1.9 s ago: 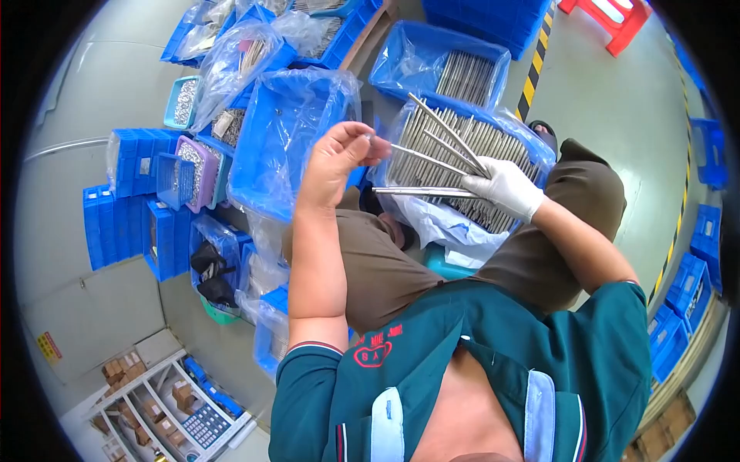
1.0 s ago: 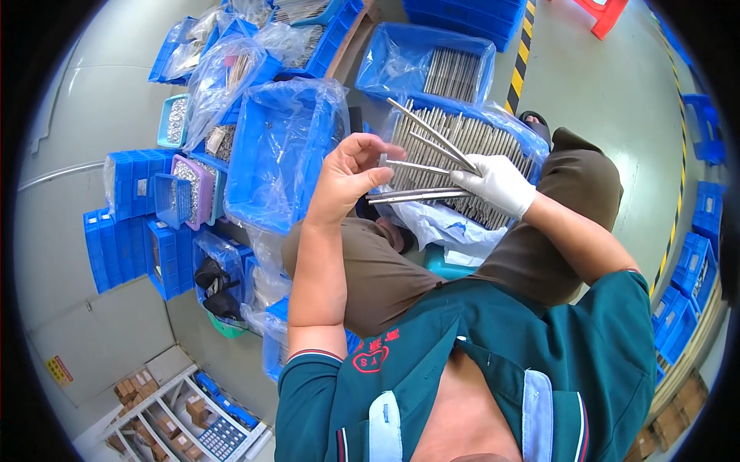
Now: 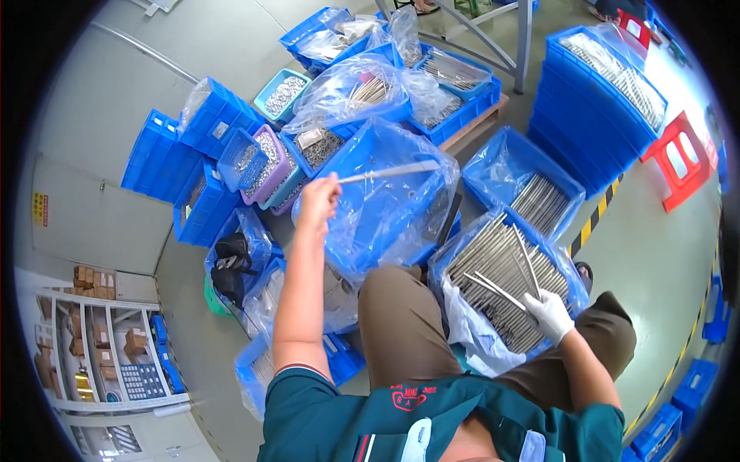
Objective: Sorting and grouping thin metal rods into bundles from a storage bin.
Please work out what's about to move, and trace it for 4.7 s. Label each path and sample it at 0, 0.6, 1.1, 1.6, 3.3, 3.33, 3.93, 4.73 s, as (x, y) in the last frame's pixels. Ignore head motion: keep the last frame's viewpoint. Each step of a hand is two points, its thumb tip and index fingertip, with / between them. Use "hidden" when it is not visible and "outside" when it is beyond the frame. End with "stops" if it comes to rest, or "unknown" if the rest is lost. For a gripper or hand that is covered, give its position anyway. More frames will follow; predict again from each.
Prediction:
small metal ring gauge: hidden hidden hidden (487, 234) (496, 250) (495, 249) (510, 232) hidden
single thin metal rod: (385, 173) (357, 97) hidden hidden hidden hidden hidden hidden
bundle of thin metal rods: (520, 291) (516, 291) (531, 262) (533, 277) (530, 274) (530, 274) (503, 303) (510, 320)
left hand: (335, 174)/(336, 192) (357, 107)/(367, 116) (427, 166)/(433, 168) (485, 223)/(493, 228) (499, 251)/(504, 241) (495, 246)/(498, 237) (507, 221)/(513, 223) (529, 275)/(529, 285)
right hand: (524, 297)/(526, 309) (519, 300)/(521, 311) (533, 275)/(534, 288) (539, 293)/(538, 297) (536, 292)/(540, 289) (537, 292)/(540, 290) (501, 323)/(492, 327) (507, 330)/(498, 338)

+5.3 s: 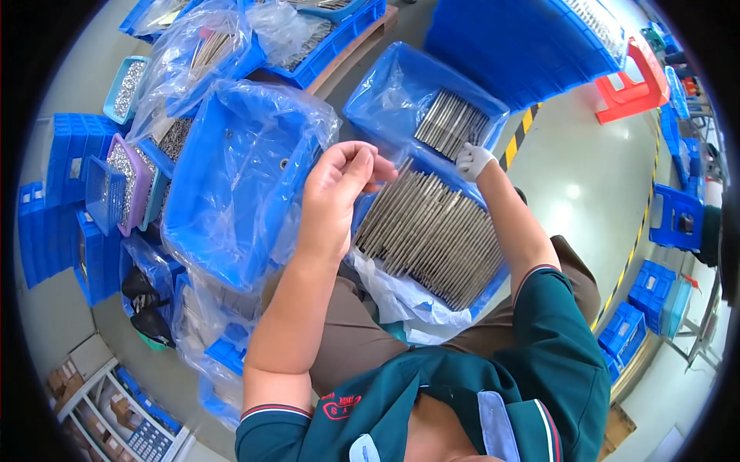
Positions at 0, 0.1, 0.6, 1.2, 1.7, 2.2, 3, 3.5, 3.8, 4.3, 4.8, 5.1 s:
small metal ring gauge: hidden hidden (349, 165) (341, 179) hidden hidden hidden hidden hidden hidden (444, 245) (428, 240)
bundle of thin metal rods: hidden hidden hidden hidden hidden hidden (408, 243) (408, 223) (398, 229) (452, 211) (490, 283) (494, 257)
left hand: (364, 153)/(373, 151) (348, 155)/(360, 153) (343, 156)/(357, 155) (332, 164)/(350, 164) (315, 166)/(330, 171) (314, 165)/(331, 168) (319, 166)/(335, 172) (321, 179)/(334, 179) (328, 175)/(341, 180) (357, 179)/(369, 187) (422, 231)/(447, 244) (419, 231)/(457, 231)
right hand: (464, 142)/(466, 150) (463, 137)/(463, 144) (463, 142)/(463, 143) (456, 146)/(454, 136) (426, 244)/(417, 234) (395, 261)/(390, 255) (407, 253)/(406, 252) (408, 230)/(407, 228) (385, 247)/(393, 237) (515, 151)/(503, 168) (593, 292)/(598, 228) (456, 288)/(482, 255)

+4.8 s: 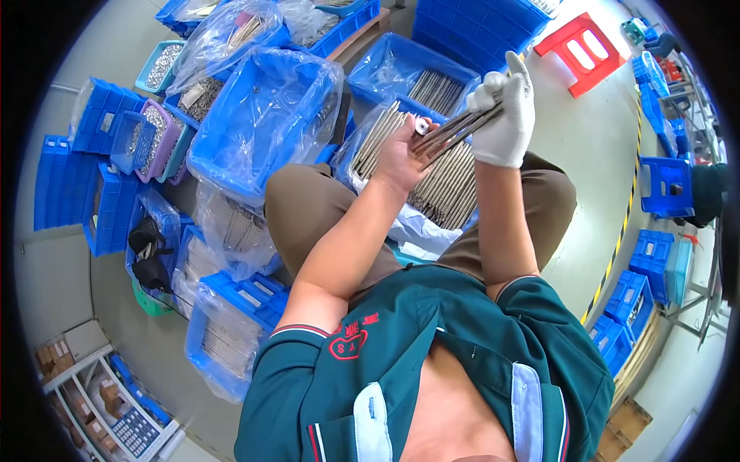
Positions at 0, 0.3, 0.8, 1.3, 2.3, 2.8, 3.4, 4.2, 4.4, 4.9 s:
small metal ring gauge: (422, 125) (411, 128) (395, 133) hidden hidden hidden (454, 157) (402, 121) (390, 114) (364, 100)
bundle of thin metal rods: (457, 129) (458, 118) (446, 101) (437, 126) (429, 148) (418, 136) (445, 142) (485, 111) (458, 98) (438, 116)
left hand: (404, 115)/(424, 123) (402, 116)/(431, 118) (385, 124)/(399, 126) (404, 98)/(420, 87) (420, 109)/(420, 116) (362, 59)/(377, 93) (466, 151)/(460, 139) (415, 114)/(434, 114) (406, 107)/(422, 107) (356, 86)/(369, 81)
right hand: (514, 76)/(509, 58) (426, 116)/(442, 100) (426, 117)/(429, 125) (450, 132)/(428, 152) (436, 158)/(422, 179) (429, 175)/(423, 180) (443, 129)/(427, 135) (464, 99)/(458, 116) (422, 112)/(421, 122) (446, 133)/(444, 149)

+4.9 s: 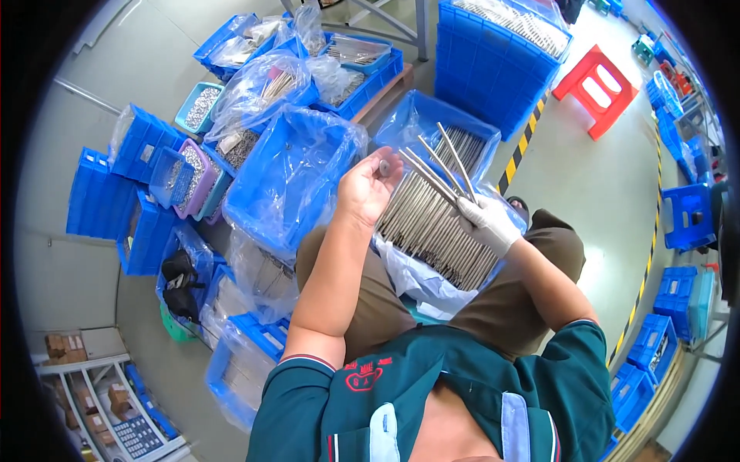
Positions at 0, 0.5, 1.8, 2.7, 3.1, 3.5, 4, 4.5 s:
small metal ring gauge: (384, 169) (386, 163) (395, 177) (396, 177) (398, 180) (399, 183) (401, 186) (394, 179)
bundle of thin metal rods: (451, 185) (450, 192) (451, 201) (448, 204) (447, 206) (450, 211) (440, 225) (429, 238)
left hand: (376, 156)/(388, 151) (381, 157)/(389, 157) (390, 170)/(397, 171) (392, 170)/(396, 172) (399, 182)/(401, 177) (376, 167)/(379, 165) (401, 184)/(405, 178) (392, 168)/(398, 170)
right hand: (458, 202)/(457, 217) (461, 213)/(460, 217) (463, 216)/(467, 218) (462, 220)/(468, 223) (461, 223)/(468, 224) (462, 225)/(467, 226) (454, 233)/(459, 235) (445, 246)/(449, 245)

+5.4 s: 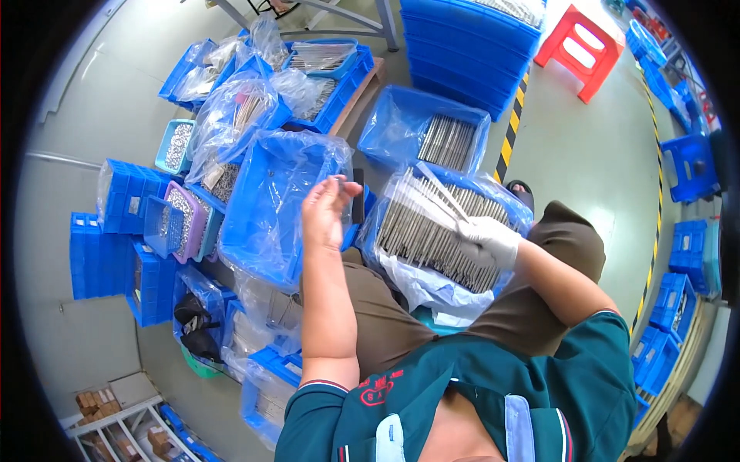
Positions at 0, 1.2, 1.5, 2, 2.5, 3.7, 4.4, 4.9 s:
small metal ring gauge: (338, 180) (342, 176) (334, 184) (335, 193) (331, 195) (307, 197) (349, 193) (352, 186)
bundle of thin metal rods: (445, 208) (474, 126) (435, 137) hidden hidden hidden hidden hidden
bundle of thin metal rods: hidden hidden hidden hidden hidden (428, 210) (446, 210) (446, 154)
left hand: (332, 178)/(343, 179) (326, 171)/(354, 177) (319, 178)/(342, 184) (325, 188)/(342, 185) (320, 188)/(333, 187) (297, 192)/(312, 189) (340, 185)/(351, 187) (387, 173)/(412, 170)
right hand: (458, 225)/(456, 240) (459, 133)/(461, 133) (442, 138)/(447, 140) (451, 140)/(453, 139) (434, 225)/(433, 222) (429, 192)/(436, 191) (474, 146)/(472, 171) (411, 170)/(409, 187)

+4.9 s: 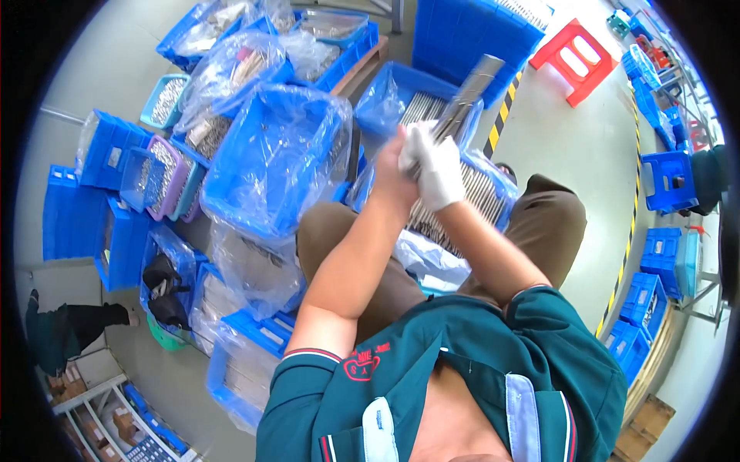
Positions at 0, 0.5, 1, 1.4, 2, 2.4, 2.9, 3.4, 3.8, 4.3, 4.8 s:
small metal ring gauge: (358, 137) (365, 128) (386, 130) (404, 140) (392, 136) (405, 146) (383, 133) (388, 142) (369, 127) (394, 146) (347, 133)
bundle of thin metal rods: (454, 113) (435, 130) (451, 146) (451, 149) (450, 154) (448, 158) (439, 170) (438, 177) (439, 183) (431, 201) (445, 156)
left hand: (394, 128)/(418, 127) (354, 122)/(366, 124) (382, 123)/(392, 127) (406, 137)/(410, 130) (392, 128)/(398, 128) (408, 145)/(409, 135) (379, 127)/(388, 133) (390, 139)/(393, 135) (368, 127)/(374, 129) (399, 145)/(403, 139) (345, 129)/(351, 132)
right hand: (427, 118)/(421, 135) (443, 151)/(443, 164) (462, 166)/(466, 164) (463, 167)/(466, 165) (460, 168)/(470, 171) (458, 171)/(466, 174) (453, 181)/(459, 183) (452, 187)/(458, 190) (451, 194)/(456, 194) (444, 205)/(450, 205) (452, 178)/(451, 182)

